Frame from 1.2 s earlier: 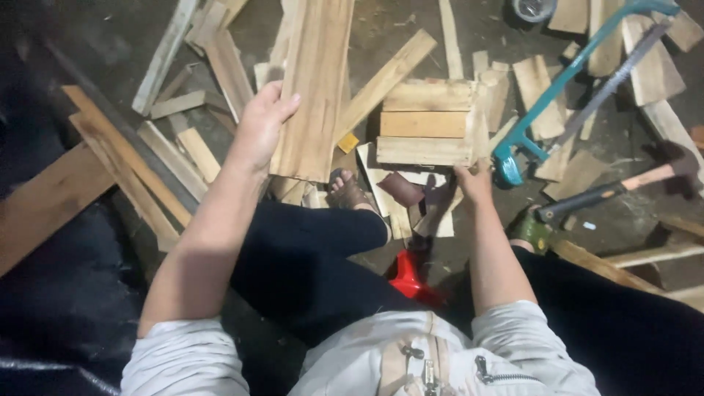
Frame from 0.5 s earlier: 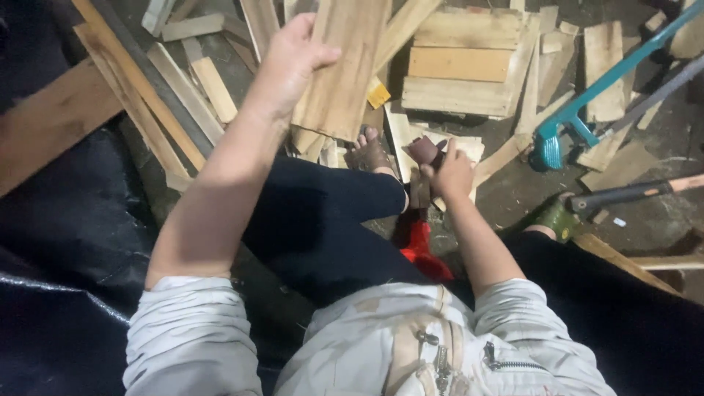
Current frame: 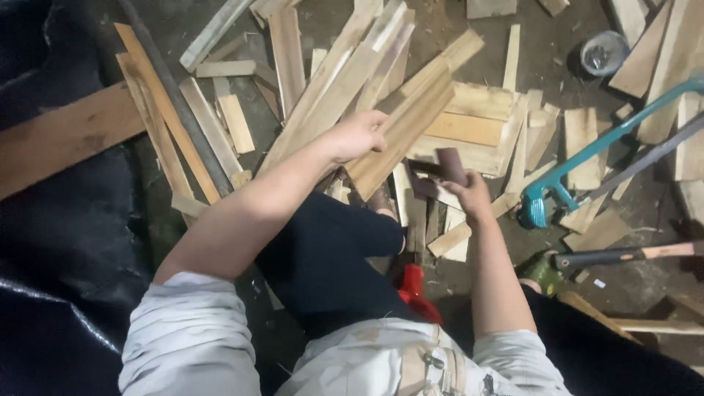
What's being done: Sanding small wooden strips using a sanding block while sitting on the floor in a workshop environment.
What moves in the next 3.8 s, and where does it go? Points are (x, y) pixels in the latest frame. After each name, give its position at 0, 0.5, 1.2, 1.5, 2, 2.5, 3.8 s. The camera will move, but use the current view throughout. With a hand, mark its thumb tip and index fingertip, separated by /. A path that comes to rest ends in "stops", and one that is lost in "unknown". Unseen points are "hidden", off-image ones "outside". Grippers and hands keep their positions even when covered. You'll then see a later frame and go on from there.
wide wooden board: (400, 130) (429, 132) (428, 152) (428, 150) (421, 145) (427, 135) (426, 132)
reddish-brown sandpaper piece: (447, 166) (415, 134) (457, 127) (442, 130) (443, 137) (444, 145) (452, 128)
left hand: (383, 150)/(391, 124) (406, 169)/(422, 131) (399, 165)/(420, 133) (408, 165)/(425, 144) (453, 162)/(446, 142) (440, 128)/(454, 117) (418, 115)/(436, 112)
right hand: (441, 184)/(454, 177) (420, 170)/(415, 135) (451, 162)/(449, 133) (447, 168)/(446, 129) (426, 174)/(433, 149) (441, 173)/(458, 127) (440, 141)/(440, 118)

